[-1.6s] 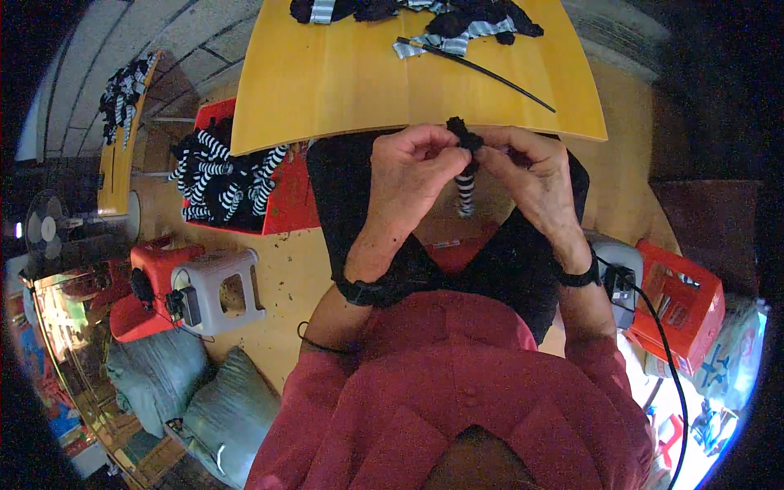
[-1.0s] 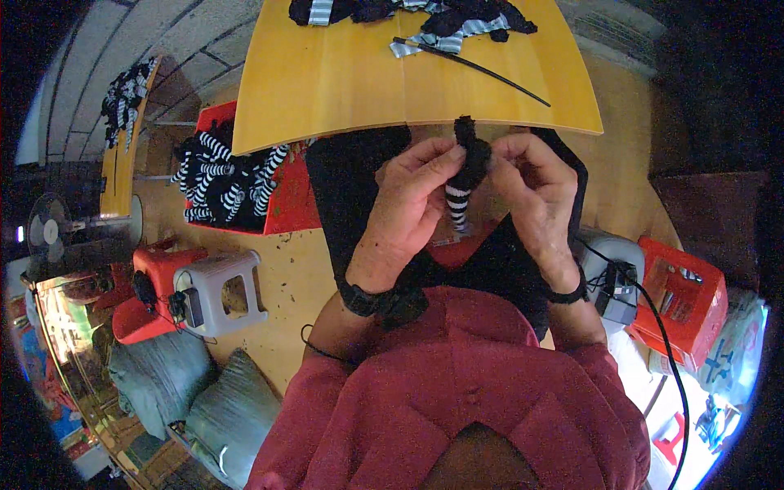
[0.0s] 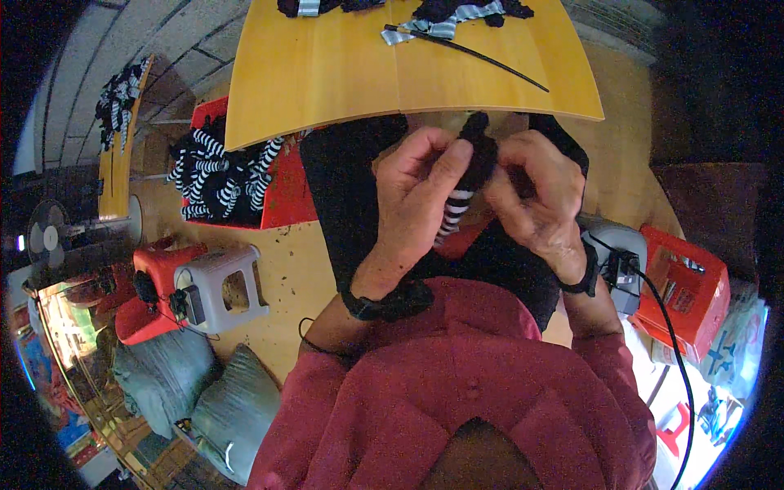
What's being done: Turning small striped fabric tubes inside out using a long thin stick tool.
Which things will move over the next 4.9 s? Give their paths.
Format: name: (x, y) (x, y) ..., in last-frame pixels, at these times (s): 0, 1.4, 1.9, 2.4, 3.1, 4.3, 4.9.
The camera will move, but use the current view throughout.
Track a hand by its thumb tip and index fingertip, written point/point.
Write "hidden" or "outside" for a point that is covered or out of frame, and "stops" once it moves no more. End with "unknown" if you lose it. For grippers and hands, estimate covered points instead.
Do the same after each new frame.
black-and-white striped fabric tube with black end: (467, 181) (476, 172) (467, 183) (459, 195) (426, 190) (316, 141) (339, 131)
long thin black stick: (472, 51) (472, 51) (472, 51) (472, 51) (455, 48) (447, 204) (465, 191)
left hand: (469, 151)/(463, 158) (476, 158)/(462, 161) (462, 155)/(460, 163) (475, 182)/(479, 168) (424, 150)/(445, 155) (260, 110)/(289, 88) (293, 112)/(322, 85)
right hand: (496, 175)/(501, 162) (500, 176)/(504, 159) (525, 161)/(528, 148) (510, 175)/(505, 163) (523, 92)/(520, 84) (533, 266)/(533, 253) (519, 257)/(521, 244)

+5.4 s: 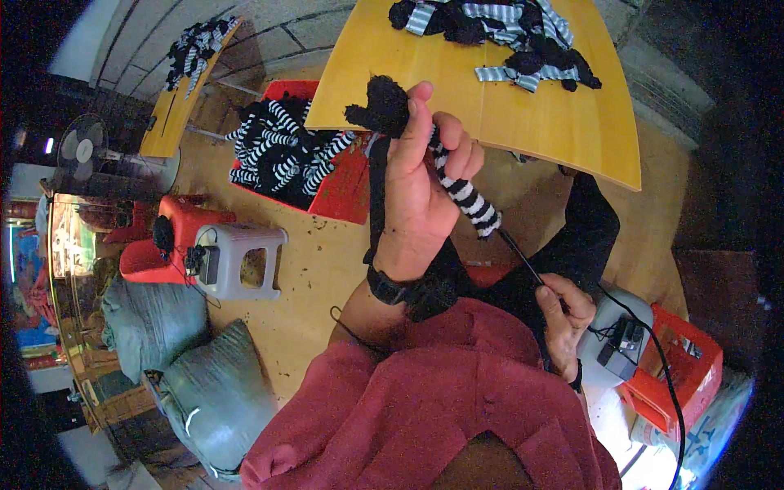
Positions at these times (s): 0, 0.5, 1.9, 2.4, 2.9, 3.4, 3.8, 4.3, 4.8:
black-and-white striped fabric tube with black end: (437, 153) (480, 158) (529, 203) (521, 179) (502, 187) (508, 180) (482, 183) (488, 206) (484, 190)
long thin black stick: (505, 235) (527, 262) hidden hidden hidden hidden hidden hidden hidden
left hand: (402, 107)/(431, 86) (502, 162)/(525, 175) (522, 209)/(506, 201) (509, 172)/(494, 140) (472, 138)/(468, 132) (488, 148)/(477, 120) (435, 115)/(465, 115) (468, 158)/(497, 161) (431, 115)/(468, 109)
right hand: (541, 291)/(543, 279) (537, 276)/(528, 274) (539, 281)/(545, 242) (539, 255)/(546, 229) (525, 272)/(539, 242) (533, 259)/(536, 231) (528, 272)/(530, 241) (515, 272)/(516, 237) (519, 272)/(525, 239)

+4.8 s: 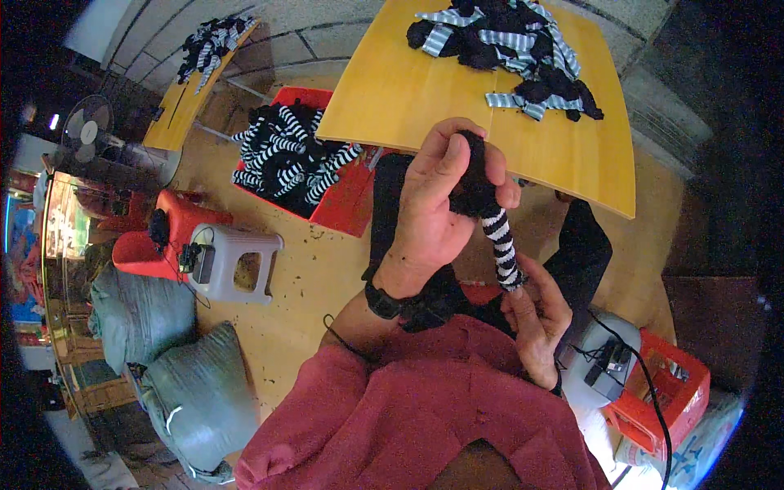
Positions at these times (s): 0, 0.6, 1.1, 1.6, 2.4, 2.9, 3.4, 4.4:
black-and-white striped fabric tube with black end: (491, 212) (489, 219) (501, 190) (502, 196) (504, 208) (437, 168) (507, 242) (525, 228)
long thin black stick: hidden hidden hidden hidden hidden hidden (589, 169) (636, 169)
left hand: (453, 139)/(486, 136) (475, 168)/(464, 152) (492, 162)/(476, 143) (447, 188)/(452, 158) (514, 216)/(525, 211) (409, 133)/(429, 127) (529, 210)/(531, 205) (467, 266)/(482, 260)
right hand: (516, 291)/(523, 260) (505, 291)/(512, 259) (519, 269)/(523, 240) (527, 276)/(530, 260) (517, 279)/(521, 251) (567, 292)/(568, 284) (534, 211)/(530, 200) (581, 183)/(577, 182)

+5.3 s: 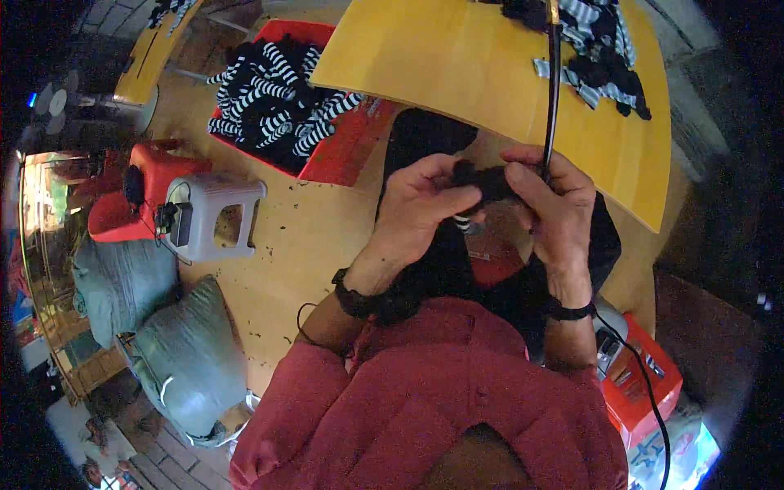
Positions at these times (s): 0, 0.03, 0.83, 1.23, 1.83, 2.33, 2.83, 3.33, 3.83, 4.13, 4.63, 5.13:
black-and-white striped fabric tube with black end: (480, 189) (473, 186) (287, 188) hidden hidden hidden hidden hidden hidden hidden hidden hidden
long thin black stick: (552, 96) (552, 94) (531, 53) (567, 48) (621, 24) hidden (473, 131) (563, 162) (480, 163) (392, 170) (378, 134) (417, 164)
pale striped fabric tube with black end: (564, 70) (564, 70) (564, 70) (564, 70) (583, 50) (632, 37) (498, 206) (516, 223) (464, 215) (381, 207) (375, 193) (406, 220)
left hand: (478, 193)/(473, 164) (468, 187)/(465, 162) (272, 173)/(282, 163) (219, 89)/(210, 83) (422, 155)/(428, 149) (479, 179)/(486, 177) (497, 228)/(497, 192) (521, 238)/(518, 219) (441, 205)/(453, 198) (337, 203)/(350, 200) (232, 119)/(226, 111) (311, 100)/(280, 68)
right hand: (505, 174)/(505, 157) (507, 173)/(507, 155) (537, 115)/(534, 111) (582, 85)/(586, 74) (580, 63)/(585, 55) (653, 66)/(642, 56) (507, 217)/(500, 200) (535, 237)/(537, 231) (509, 237)/(501, 225) (380, 214)/(378, 189) (372, 198)/(376, 201) (405, 229)/(406, 225)

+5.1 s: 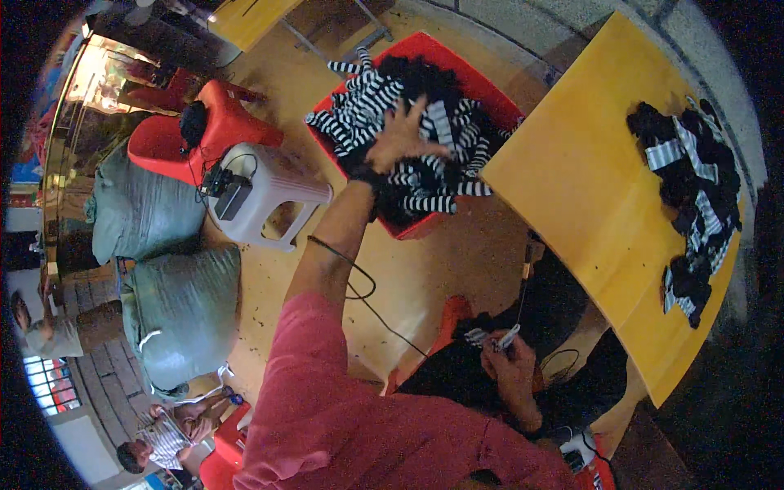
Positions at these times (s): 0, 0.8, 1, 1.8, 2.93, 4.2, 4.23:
long thin black stick: (523, 292) (520, 303) (528, 308) (597, 365) (631, 371) (653, 305) (653, 305)
pale striped fabric tube with black end: (490, 338) (490, 342) (496, 352) (570, 411) (589, 423) (577, 400) (577, 400)
left hand: (438, 153)/(418, 98) (455, 171)/(457, 154) (446, 162)/(447, 145) (567, 425)/(571, 410) (582, 423)/(583, 415) (574, 397)/(574, 390) (574, 398)/(574, 392)
right hand: (486, 347)/(488, 342) (487, 350)/(487, 346) (494, 359)/(494, 353) (551, 423)/(551, 413) (586, 432)/(588, 425) (596, 405)/(601, 396) (587, 412)/(593, 403)

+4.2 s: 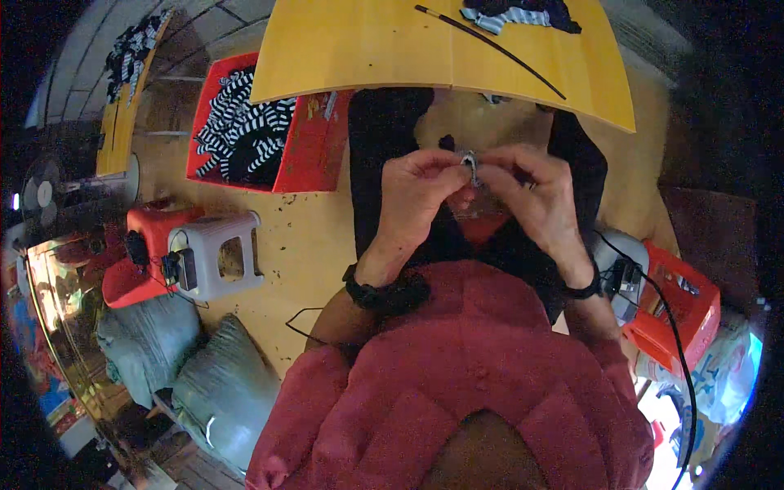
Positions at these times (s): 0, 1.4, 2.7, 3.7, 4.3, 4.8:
pale striped fabric tube with black end: (468, 167) (515, 186) (501, 178) (513, 189) (516, 192) (512, 184)
left hand: (467, 169)/(467, 166) (495, 197)/(495, 186) (503, 206)/(497, 187) (506, 219)/(508, 201) (498, 200)/(500, 189) (503, 209)/(502, 191)
right hand: (491, 166)/(495, 157) (503, 208)/(506, 211) (521, 215)/(521, 216) (528, 211)/(524, 209) (510, 226)/(513, 225) (523, 215)/(525, 219)

